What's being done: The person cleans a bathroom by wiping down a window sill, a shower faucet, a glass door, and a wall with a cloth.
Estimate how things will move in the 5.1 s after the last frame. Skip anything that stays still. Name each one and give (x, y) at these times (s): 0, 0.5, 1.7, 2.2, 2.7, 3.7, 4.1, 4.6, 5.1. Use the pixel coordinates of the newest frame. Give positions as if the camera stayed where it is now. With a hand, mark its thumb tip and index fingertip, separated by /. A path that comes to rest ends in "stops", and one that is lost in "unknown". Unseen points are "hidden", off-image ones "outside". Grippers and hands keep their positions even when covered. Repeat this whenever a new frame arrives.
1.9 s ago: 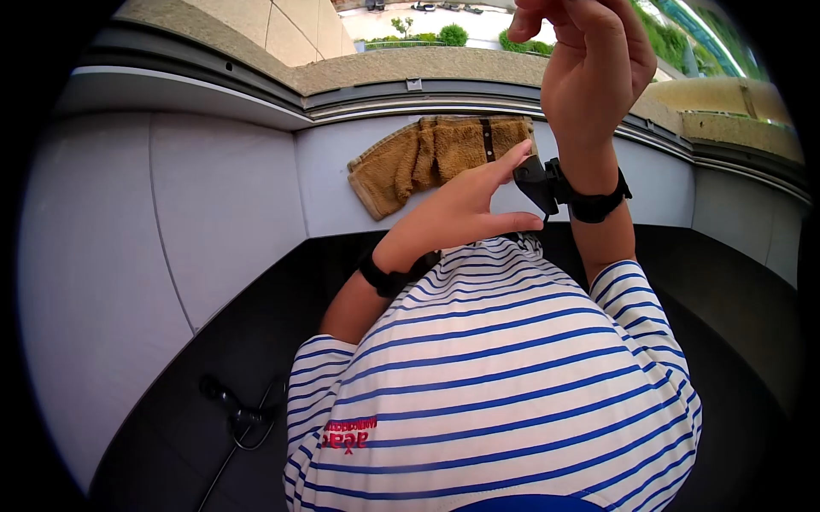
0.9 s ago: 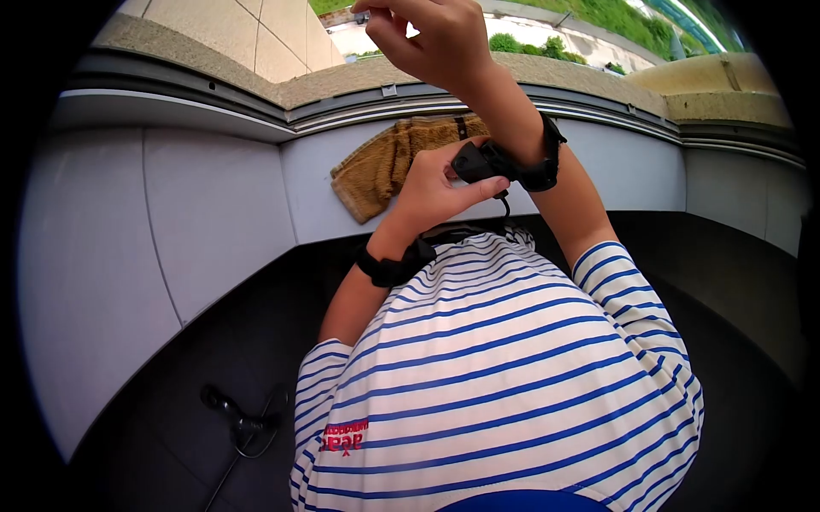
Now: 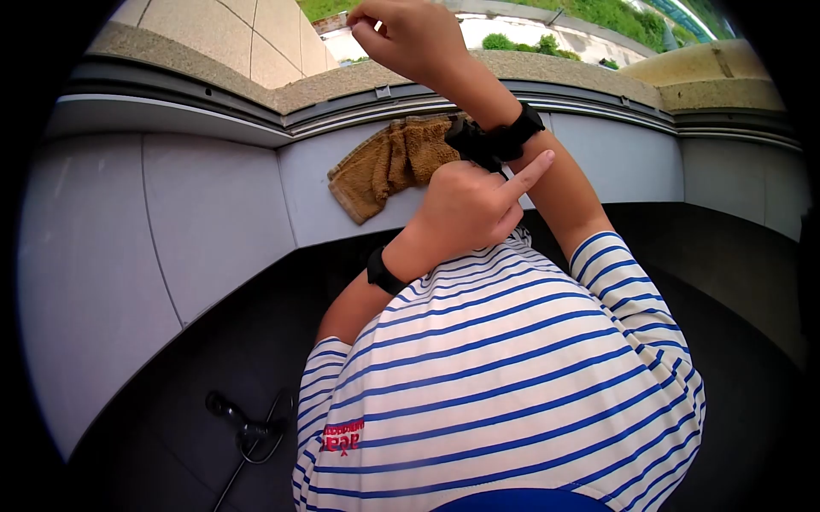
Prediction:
left hand: (506, 191)/(549, 151) (502, 187)/(541, 145) (284, 88)/(294, 72) (215, 105)/(219, 86) (264, 78)/(274, 66) (239, 81)/(254, 61) (285, 70)/(296, 57) (260, 95)/(272, 73) (294, 111)/(312, 94)
right hand: (358, 22)/(358, 20) (355, 29)/(358, 29) (372, 258)/(348, 202) (353, 264)/(352, 209) (357, 268)/(361, 219) (359, 260)/(361, 210) (357, 251)/(357, 206) (362, 253)/(353, 210) (392, 174)/(390, 162)

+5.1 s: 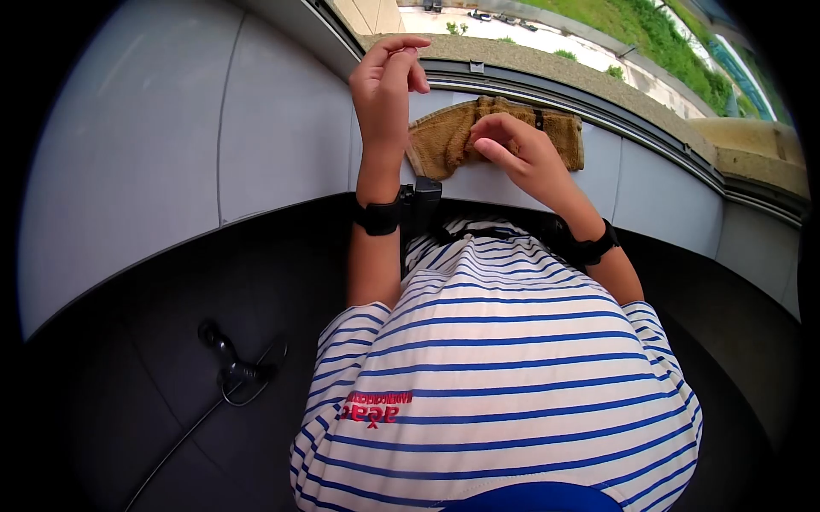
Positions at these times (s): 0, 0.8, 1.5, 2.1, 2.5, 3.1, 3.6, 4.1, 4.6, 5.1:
brown cloth with a dark stripe: (479, 124) (503, 129) (503, 137) (501, 141) (512, 144) (668, 209) (654, 205) (516, 146) (462, 131) (485, 80)
left hand: (406, 50)/(429, 41) (484, 155)/(495, 127) (483, 147)/(493, 111) (476, 146)/(478, 110) (485, 150)/(485, 117) (653, 210)/(666, 187) (641, 214)/(654, 183) (478, 141)/(479, 108) (366, 131)/(360, 110) (359, 40)/(358, 33)
right hand: (477, 143)/(475, 133) (523, 107)/(514, 112) (506, 138)/(504, 101) (510, 152)/(512, 115) (525, 162)/(528, 127) (675, 218)/(683, 198) (664, 217)/(672, 196) (542, 179)/(546, 141) (567, 145)/(572, 124) (633, 107)/(634, 97)

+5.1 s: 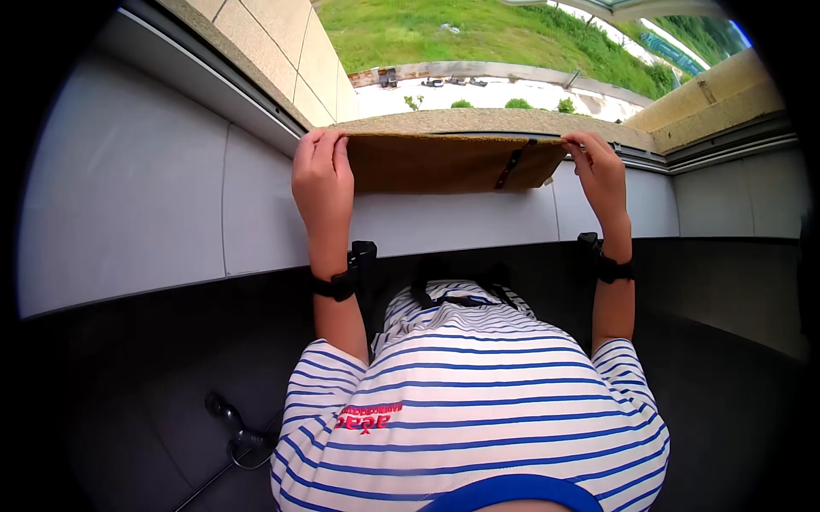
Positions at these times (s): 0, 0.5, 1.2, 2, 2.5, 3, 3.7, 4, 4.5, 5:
brown cloth with a dark stripe: (451, 161) (476, 191) (485, 203) (483, 199) (570, 207) (610, 214) (536, 201) (432, 210) (434, 229) (504, 231)
left hand: (343, 141)/(341, 135) (394, 235)/(396, 227) (403, 212)/(403, 203) (439, 178)/(450, 170) (555, 190)/(553, 179) (604, 218)/(608, 197) unknown
right hand: (568, 145)/(567, 136) (583, 226)/(584, 218) (590, 197)/(591, 188) (513, 172)/(481, 168) (611, 189)/(578, 181) (653, 213)/(631, 201) (538, 215)/(557, 181) (437, 227)/(446, 182) (452, 249)/(434, 230) (517, 249)/(508, 243)

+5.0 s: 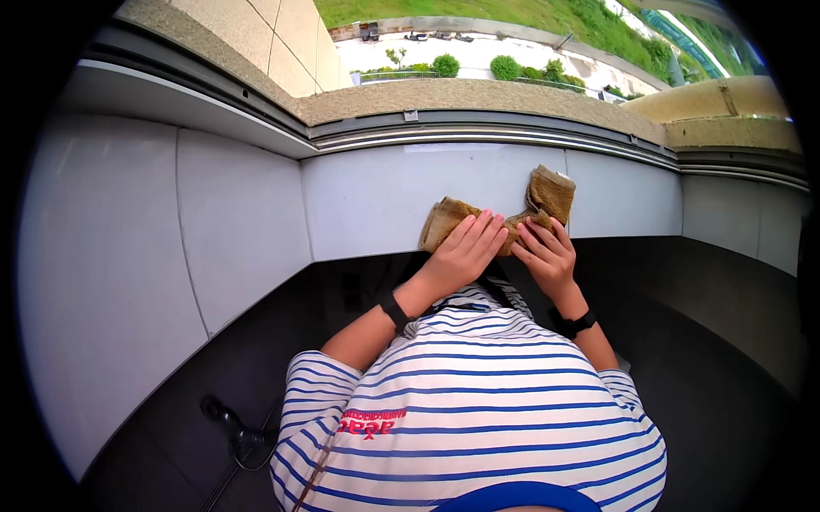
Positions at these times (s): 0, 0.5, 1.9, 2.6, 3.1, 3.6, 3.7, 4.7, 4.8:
brown cloth with a dark stripe: (510, 229) (429, 234) (661, 295) (735, 336) (703, 323) (660, 366) (653, 377) (610, 421) (613, 427)
left hand: (486, 250)/(496, 226) (399, 255)/(410, 240) (682, 293)/(693, 295) (736, 314)/(744, 326) (699, 303)/(711, 312) (658, 350)/(666, 359) (651, 362)/(660, 369) (619, 413)/(617, 417) (622, 416)/(620, 420)
right hand: (522, 249)/(512, 242) (444, 259)/(430, 254) (630, 296)/(646, 283) (731, 341)/(735, 345) (702, 328)/(704, 326) (660, 372)/(660, 372) (653, 381)/(653, 381) (610, 420)/(603, 424) (612, 424)/(608, 429)

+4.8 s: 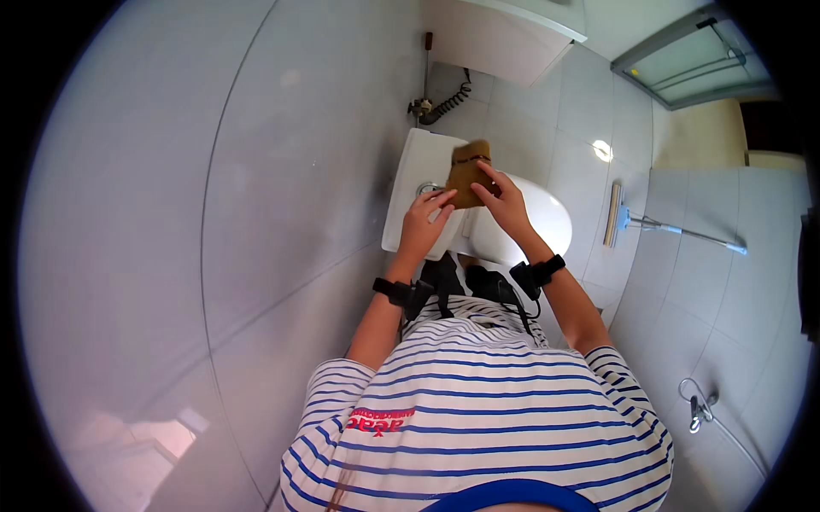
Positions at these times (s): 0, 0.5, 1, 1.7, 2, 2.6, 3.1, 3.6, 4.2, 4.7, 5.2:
brown cloth with a dark stripe: (468, 177) (438, 189) (437, 193) (520, 300) (564, 354) (619, 393) (661, 368) (684, 408) (694, 409) (707, 417) (704, 412)
left hand: (451, 210)/(451, 193) (426, 214)/(419, 186) (419, 215)/(430, 197) (522, 292)/(527, 290) (573, 349)/(571, 338) (615, 371)/(616, 369) (660, 341)/(662, 344) (687, 391)/(691, 392) (686, 398)/(689, 398) (712, 403)/(716, 409) (713, 401)/(713, 405)
right hand: (472, 190)/(475, 168) (443, 203)/(440, 171) (438, 211)/(430, 188) (522, 305)/(525, 284) (563, 360)/(573, 354) (617, 412)/(625, 416) (656, 391)/(664, 393) (674, 424)/(682, 426) (697, 415)/(703, 415) (692, 436)/(700, 437) (693, 421)/(699, 423)

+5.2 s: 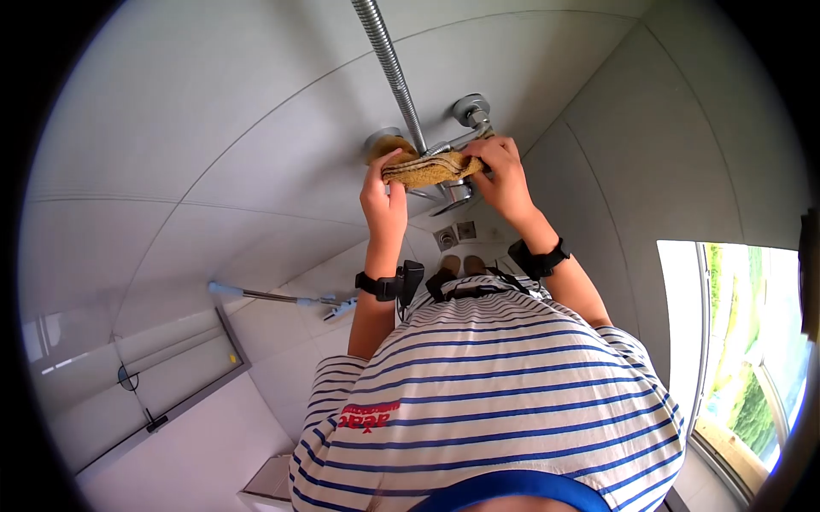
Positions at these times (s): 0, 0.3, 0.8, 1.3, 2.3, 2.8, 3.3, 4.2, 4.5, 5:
brown cloth with a dark stripe: (433, 168) (436, 183) (473, 239) (466, 190) (465, 192) (479, 203) (473, 189) (483, 236) (493, 273) (482, 178)
left hand: (394, 170)/(397, 152) (400, 185)/(403, 167) (444, 243)/(432, 226) (446, 194)/(448, 171) (443, 191)/(450, 168) (455, 216)/(462, 186) (454, 186)/(460, 166) (473, 237)/(487, 224) (480, 268)/(493, 259) (490, 243)/(499, 214)
right hand: (475, 171)/(465, 152) (490, 196)/(478, 177) (499, 230)/(501, 205) (469, 170)/(460, 150) (469, 167)/(462, 145) (491, 177)/(482, 156) (477, 161)/(471, 142) (490, 220)/(488, 202) (504, 263)/(506, 249) (489, 162)/(488, 142)

